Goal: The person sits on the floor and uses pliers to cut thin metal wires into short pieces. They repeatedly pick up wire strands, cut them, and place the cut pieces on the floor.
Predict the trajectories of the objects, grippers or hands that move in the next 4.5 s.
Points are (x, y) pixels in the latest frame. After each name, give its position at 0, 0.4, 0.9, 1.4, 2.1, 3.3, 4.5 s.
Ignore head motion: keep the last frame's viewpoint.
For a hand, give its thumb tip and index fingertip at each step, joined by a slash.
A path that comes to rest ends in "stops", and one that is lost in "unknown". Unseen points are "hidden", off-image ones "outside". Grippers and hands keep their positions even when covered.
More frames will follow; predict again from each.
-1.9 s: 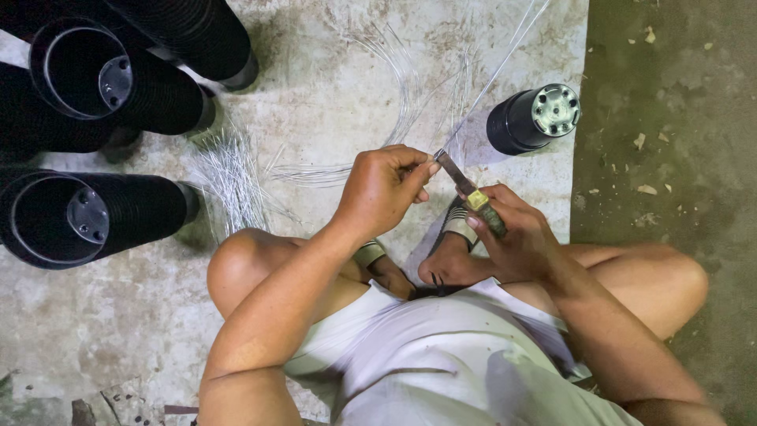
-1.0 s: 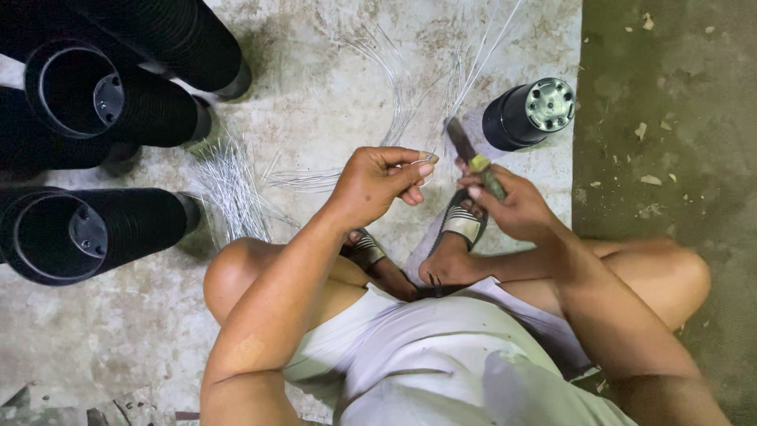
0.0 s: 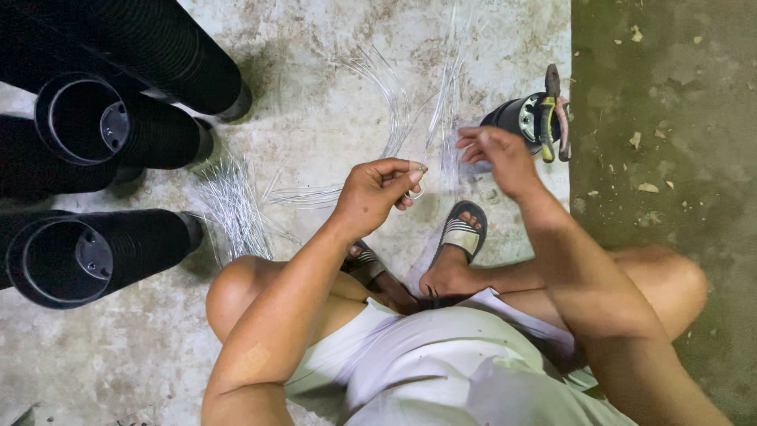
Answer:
bunch of long thin wires with hooked end: (440, 104) (439, 124) (449, 116) (461, 131) (499, 112) (551, 122) (475, 102)
left hand: (417, 175)/(423, 171) (429, 194)/(430, 193) (431, 188)/(434, 194) (433, 190)/(431, 193) (435, 188)/(433, 192) (442, 190)/(443, 185) (407, 170)/(415, 175)
right hand: (482, 136)/(467, 134) (440, 161)/(439, 162) (436, 169)/(438, 166) (446, 167)/(442, 168) (460, 155)/(454, 158) (518, 143)/(514, 140) (547, 136)/(588, 111)

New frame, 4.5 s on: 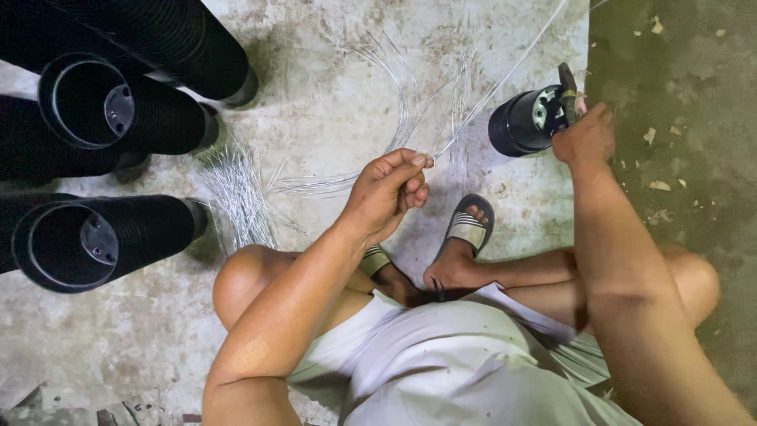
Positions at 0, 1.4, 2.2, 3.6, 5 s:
pliers with yellow and pink handles: (570, 102) (478, 189) (468, 194) (471, 201) (470, 204)
bunch of long thin wires with hooked end: (491, 92) (496, 78) (468, 92) (516, 101) (477, 108)
left hand: (419, 162)/(427, 167) (420, 173)/(429, 175) (428, 174)/(425, 176) (427, 174)/(428, 181) (428, 176)/(424, 184)
right hand: (559, 130)/(603, 104) (468, 199)/(463, 186) (462, 213)/(458, 201) (466, 222)/(458, 205) (466, 224)/(459, 205)

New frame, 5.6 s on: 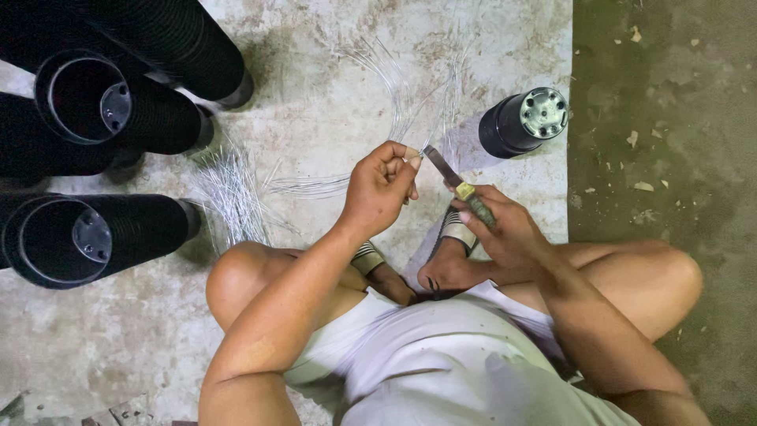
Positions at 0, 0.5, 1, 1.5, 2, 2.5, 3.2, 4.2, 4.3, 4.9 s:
pliers with yellow and pink handles: (464, 189) (558, 95) (558, 102) (522, 120) (456, 209) (464, 211) (467, 213) (467, 200) stops
bunch of long thin wires with hooked end: (452, 101) (436, 95) (452, 88) (448, 64) (480, 69) (505, 85) (494, 84) (493, 83) (493, 83) (477, 94)
left hand: (419, 162)/(419, 163) (410, 154)/(418, 158) (418, 158)/(415, 152) (404, 151)/(404, 135) (404, 160)/(415, 139) (412, 171)/(424, 146) (421, 173)/(430, 148) (417, 166)/(415, 159) (417, 166)/(415, 161) (421, 167)/(419, 166)
right hand: (466, 216)/(458, 205) (544, 121)/(561, 117) (544, 126)/(569, 118) (526, 149)/(518, 154) (480, 249)/(457, 251) (493, 250)/(471, 253) (497, 250)/(483, 258) (469, 229)/(463, 210) stops

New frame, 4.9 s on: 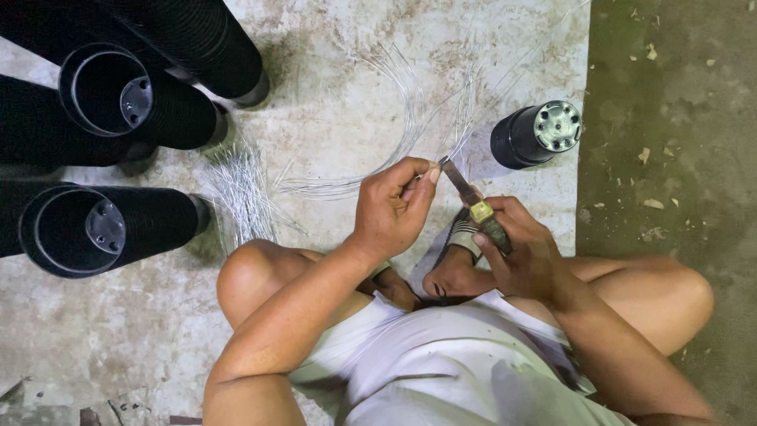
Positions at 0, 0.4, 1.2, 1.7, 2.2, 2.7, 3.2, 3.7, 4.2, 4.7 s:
pliers with yellow and pink handles: (479, 209) (482, 206) (485, 211) (485, 224) (570, 143) (565, 127) (513, 138) (489, 211) (496, 199) (496, 205)
bunch of long thin wires with hooked end: (494, 104) (488, 121) (541, 104) (559, 111) (590, 127) (608, 128) (554, 95) (534, 94) (555, 106) (548, 111)
left hand: (435, 175)/(432, 174) (438, 173)/(440, 182) (436, 176)/(444, 188) (424, 184)/(430, 163) (449, 194)/(456, 178) (455, 188)/(450, 157) (444, 180)/(445, 172) (434, 179)/(438, 170) (430, 183)/(434, 167) (430, 187)/(435, 176)
right hand: (478, 236)/(477, 221) (479, 233)/(473, 217) (482, 229)/(476, 214) (492, 260)/(481, 250) (527, 187)/(532, 189) (508, 175)/(518, 172) (500, 182)/(487, 181) (488, 231)/(485, 217) (514, 227)/(510, 202) (519, 230)/(517, 212)

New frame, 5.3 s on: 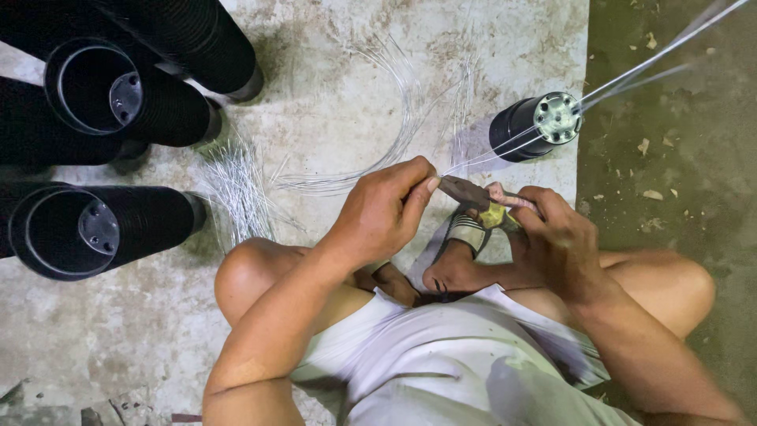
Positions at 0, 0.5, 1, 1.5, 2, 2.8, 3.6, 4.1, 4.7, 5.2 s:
pliers with yellow and pink handles: (497, 204) (498, 194) (486, 192) (492, 198) (480, 191) (486, 204) (482, 204) (482, 205) (477, 204) (475, 202)
bunch of long thin wires with hooked end: (565, 114) (544, 96) (487, 104) (452, 97) (447, 91) (506, 101) (490, 95) (497, 94) (484, 98) (479, 102)
left hand: (436, 182)/(429, 186) (429, 172)/(429, 188) (436, 163)/(428, 167) (435, 161)/(439, 175) (432, 147)/(434, 145) (422, 180)/(433, 148) (421, 182)/(433, 146) (427, 178)/(436, 154) (433, 174)/(436, 157) (434, 171)/(435, 157)
right hand: (517, 221)/(516, 208) (533, 218)/(529, 207) (524, 211)/(518, 201) (526, 213)/(521, 206) (503, 219)/(499, 204) (481, 237)/(467, 222) (475, 238)/(471, 232) (477, 234)/(471, 225) (473, 232)/(466, 219) (469, 227)/(462, 211)

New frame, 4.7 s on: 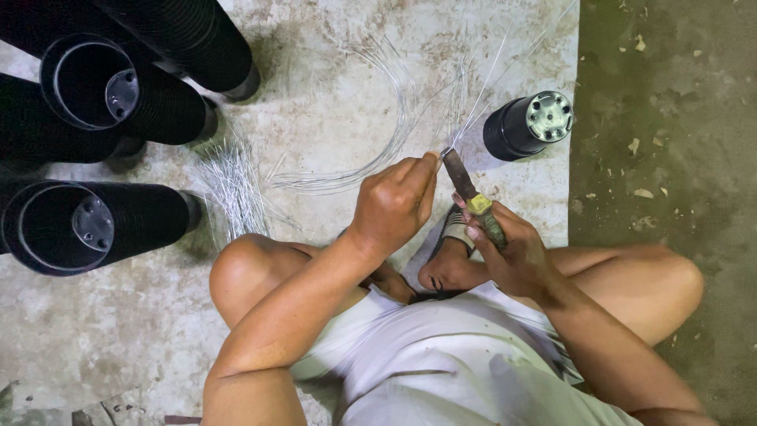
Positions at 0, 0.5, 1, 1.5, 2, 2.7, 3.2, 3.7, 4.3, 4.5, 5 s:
pliers with yellow and pink handles: (477, 202) (475, 200) (471, 193) (512, 130) (514, 133) (468, 195) (469, 195) (466, 186) (509, 127) (542, 119) (472, 187)
bunch of long thin wires with hooked end: (483, 97) (478, 100) (469, 100) (481, 103) (454, 97) (452, 107) (457, 105) (455, 105) (457, 104) (458, 103) (477, 103)
left hand: (433, 172)/(436, 155) (434, 169)/(435, 155) (434, 160)/(437, 153) (429, 154)/(441, 158) (422, 156)/(425, 148) (422, 166)/(422, 154) (426, 164)/(427, 153) (424, 158)/(428, 155) (415, 149)/(430, 154) (415, 150)/(432, 159) (421, 156)/(436, 168)
right hand: (472, 230)/(465, 217) (469, 225)/(461, 209) (464, 221)/(457, 209) (508, 161)/(515, 164) (507, 167)/(507, 169) (470, 228)/(459, 212) (469, 222)/(456, 197) (467, 216)/(463, 209) (504, 158)/(512, 153) (533, 148)/(537, 138) (471, 210)/(461, 193)

